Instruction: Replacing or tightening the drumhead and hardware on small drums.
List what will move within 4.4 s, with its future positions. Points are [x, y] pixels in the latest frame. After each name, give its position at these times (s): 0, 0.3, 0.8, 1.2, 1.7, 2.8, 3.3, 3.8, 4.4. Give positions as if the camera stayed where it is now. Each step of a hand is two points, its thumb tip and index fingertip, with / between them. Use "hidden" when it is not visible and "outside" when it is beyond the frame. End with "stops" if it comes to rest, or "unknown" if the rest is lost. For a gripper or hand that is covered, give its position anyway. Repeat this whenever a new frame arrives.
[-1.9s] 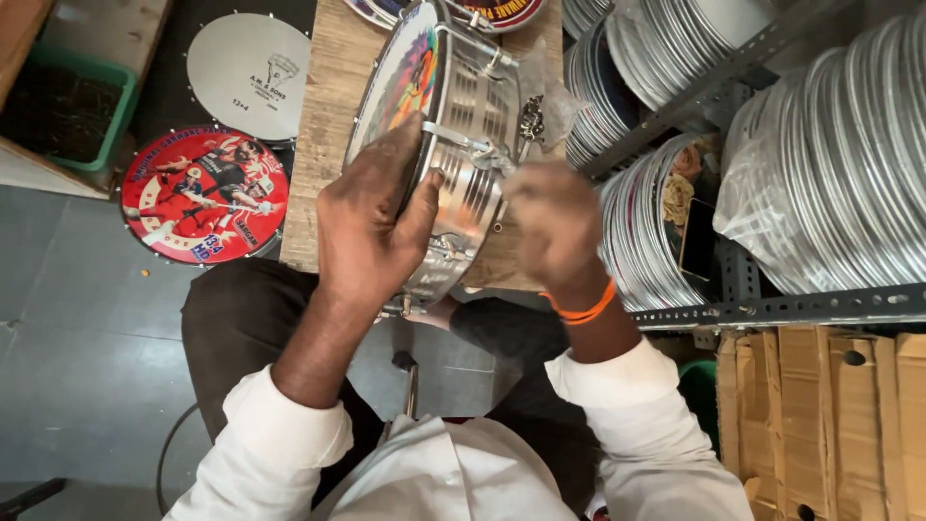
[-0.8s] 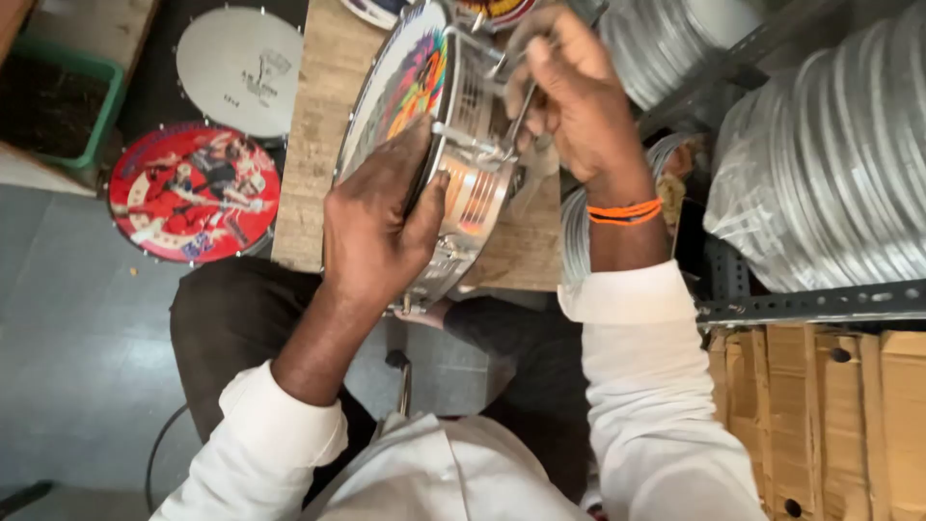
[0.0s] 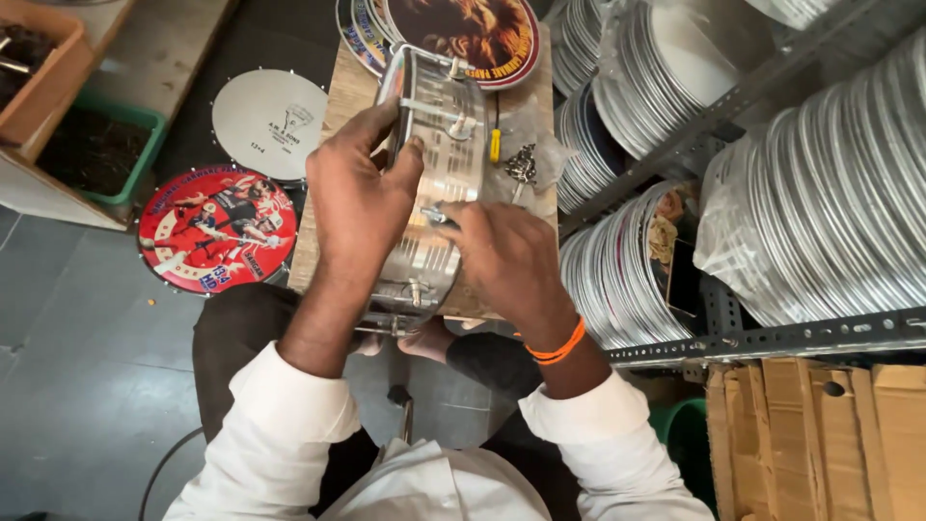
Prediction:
small chrome drum with colourful printed head: [430, 185] [434, 166] [437, 168] [428, 164] [414, 162] [418, 164] [416, 160] [421, 161] [432, 159]
steel open-end spanner: [447, 221] [486, 158] [567, 166] [535, 184] [488, 180] [508, 113] [494, 169] [494, 106] [453, 238]
left hand: [412, 140]/[395, 94] [414, 190]/[399, 130] [420, 165]/[409, 125] [420, 158]/[399, 112] [418, 160]/[400, 113] [424, 166]/[407, 123] [421, 161]/[403, 120] [415, 162]/[400, 118] [387, 193]/[383, 151]
right hand: [447, 231]/[450, 211] [467, 170]/[479, 147] [567, 155]/[560, 142] [526, 178]/[538, 172] [482, 184]/[483, 177] [521, 49]/[512, 55] [510, 175]/[519, 163] [513, 35]/[504, 42] [448, 250]/[452, 220]

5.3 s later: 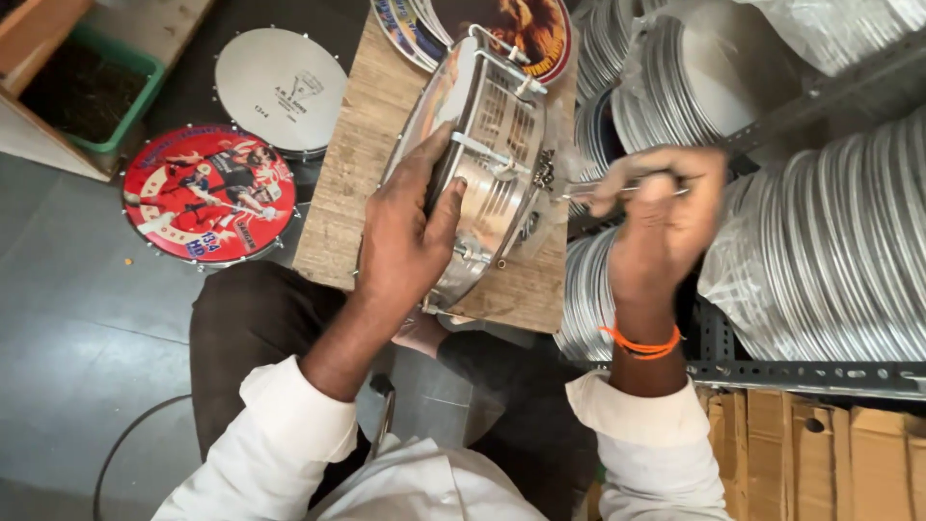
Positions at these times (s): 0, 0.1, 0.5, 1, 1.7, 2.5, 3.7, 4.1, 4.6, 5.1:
small chrome drum with colourful printed head: [466, 169] [466, 170] [465, 165] [463, 170] [462, 164] [459, 159] [503, 176] [506, 184] [497, 186] [496, 183]
steel open-end spanner: [622, 191] [598, 192] [514, 223] [593, 125] [569, 123] [525, 213] [525, 220] [550, 198] [650, 215] [590, 206]
left hand: [455, 186]/[445, 128] [455, 185]/[446, 128] [461, 186]/[451, 125] [463, 190]/[452, 128] [462, 189]/[450, 128] [457, 178]/[443, 119] [463, 228]/[449, 176] [471, 211]/[458, 158] [477, 188]/[465, 135] [481, 183]/[462, 133]
right hand: [647, 180]/[638, 168] [624, 187]/[621, 177] [516, 226]/[517, 215] [610, 95]/[605, 87] [597, 83]/[582, 88] [512, 209]/[514, 210] [519, 226]/[530, 207] [539, 203]/[554, 191] [703, 231]/[685, 198] [591, 224]/[590, 204]

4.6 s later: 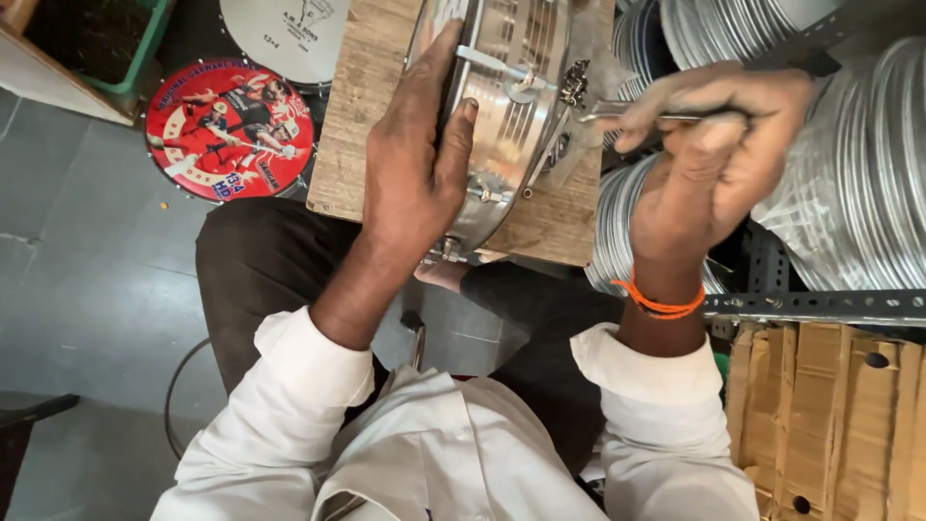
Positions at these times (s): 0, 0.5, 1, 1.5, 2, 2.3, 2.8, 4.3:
small chrome drum with colourful printed head: [485, 101] [483, 98] [473, 104] [478, 95] [471, 95] [468, 101] [466, 97] [450, 87]
steel open-end spanner: [658, 117] [585, 111] [583, 39] [618, 104] [562, 101] [564, 36] [576, 108] [494, 144]
left hand: [463, 106]/[442, 41] [466, 100]/[438, 37] [473, 117]/[450, 53] [458, 106]/[431, 48] [464, 110]/[436, 50] [462, 115]/[438, 51] [437, 98]/[411, 41] [425, 158]/[397, 87]
right hand: [722, 130]/[704, 93] [586, 133]/[587, 110] outside/[584, 7] [649, 119]/[643, 81] [577, 104]/[566, 94] outside [595, 113]/[595, 93] [498, 152]/[495, 130]

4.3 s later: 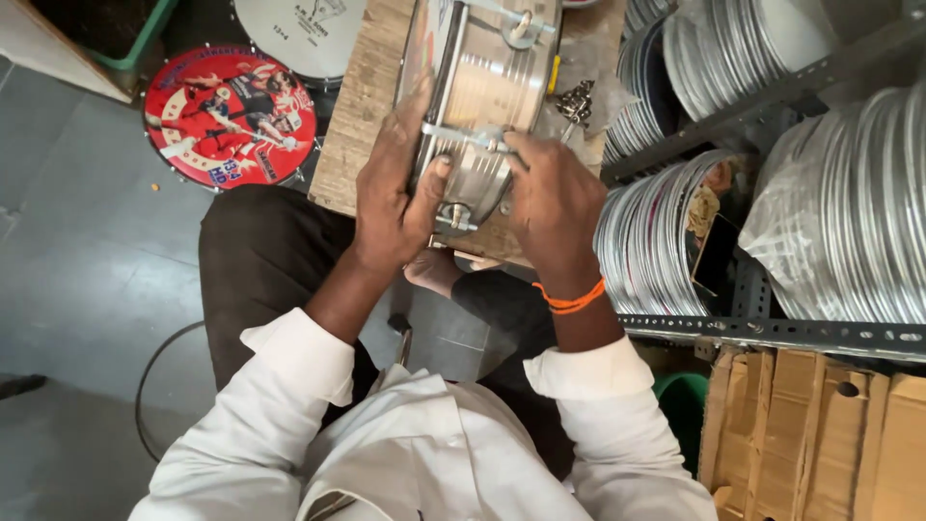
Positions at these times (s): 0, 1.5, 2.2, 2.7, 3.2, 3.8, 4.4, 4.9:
small chrome drum with colourful printed head: [473, 94] [469, 100] [470, 102] [475, 106] [484, 108] [480, 108] [488, 96] [493, 114]
steel open-end spanner: [511, 152] [553, 136] [560, 120] [576, 44] [568, 124] [579, 50] [520, 167] [568, 122]
left hand: [443, 161]/[423, 89] [464, 115]/[438, 51] [467, 112]/[444, 46] [469, 118]/[451, 54] [477, 120]/[456, 54] [476, 117]/[457, 54] [456, 140]/[430, 69] [470, 136]/[448, 55]
right hand: [513, 160]/[514, 138] [542, 178]/[549, 179] [564, 138]/[559, 141] outside/[602, 1] [563, 155]/[574, 138] outside/[593, 5] [515, 173]/[530, 148] [549, 123]/[565, 114]

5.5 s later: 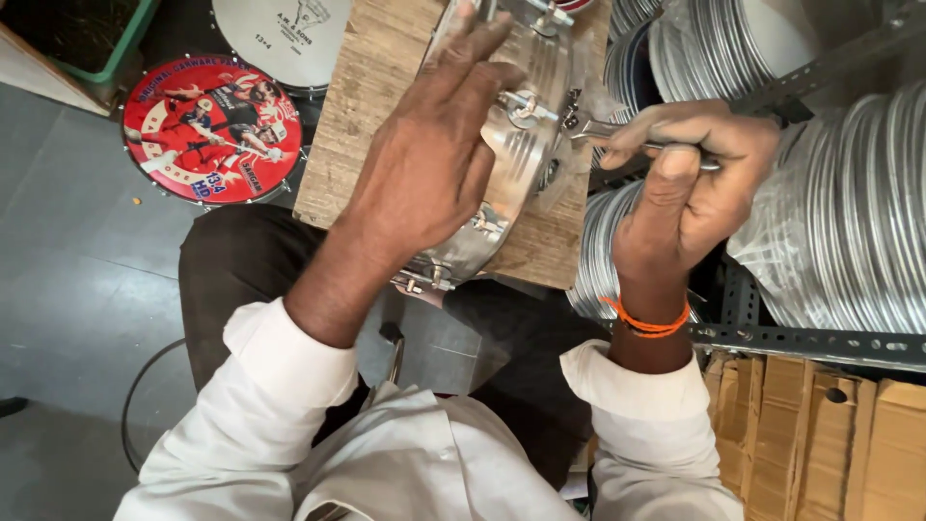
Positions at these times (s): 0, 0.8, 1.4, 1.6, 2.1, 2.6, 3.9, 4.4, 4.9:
steel open-end spanner: [644, 146] [574, 159] [603, 84] [580, 68] [587, 157] [602, 71] [598, 72] [577, 219] [545, 181]
left hand: [469, 133]/[509, 67] [497, 137]/[525, 77] [499, 133]/[535, 78] [500, 134]/[535, 84] [511, 133]/[536, 79] [505, 142]/[547, 90] [493, 124]/[522, 67] [481, 131]/[476, 51] [465, 160]/[449, 114]
right hand: [679, 150]/[679, 130] [575, 180]/[573, 187] [663, 43]/[633, 46] outside/[610, 27] [592, 179]/[596, 165] [644, 4]/[617, 27] [646, 21]/[622, 37] [563, 223]/[574, 198] [529, 178]/[548, 168]

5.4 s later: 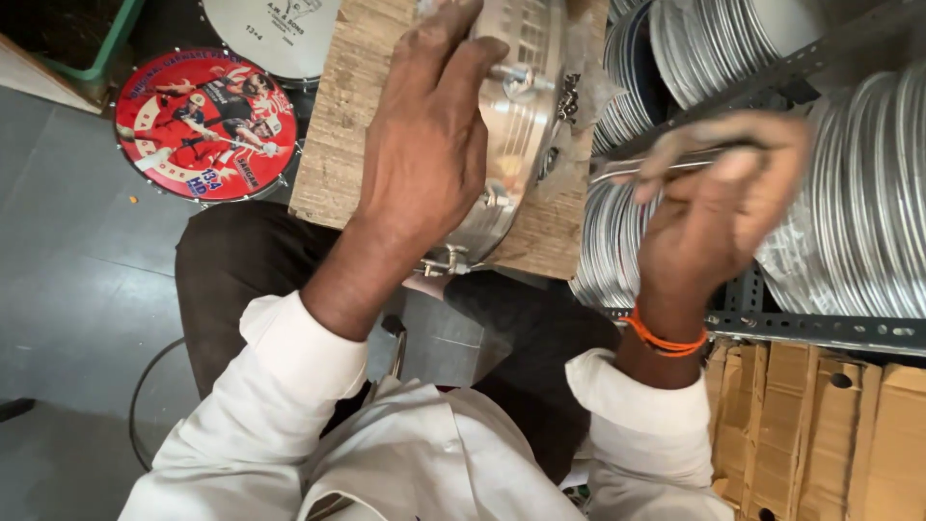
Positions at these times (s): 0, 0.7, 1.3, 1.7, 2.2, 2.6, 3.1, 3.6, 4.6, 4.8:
steel open-end spanner: [671, 164] [572, 126] [577, 38] [631, 134] [658, 55] [741, 136] [627, 180] [602, 171] [636, 158] [596, 151]
left hand: [458, 101]/[484, 48] [471, 114]/[493, 52] [480, 120]/[512, 53] [481, 118]/[508, 47] [490, 140]/[517, 79] [488, 141]/[520, 83] [505, 130]/[536, 65] [511, 134]/[539, 65] [508, 124]/[533, 56] [511, 128]/[532, 56]
right hand: [719, 152]/[695, 132] [579, 155]/[585, 132] outside [654, 145]/[663, 118] [711, 31]/[713, 6] [802, 105]/[853, 64] [626, 222]/[660, 192] [574, 215]/[601, 185] [678, 189]/[680, 159] [598, 188]/[612, 183]

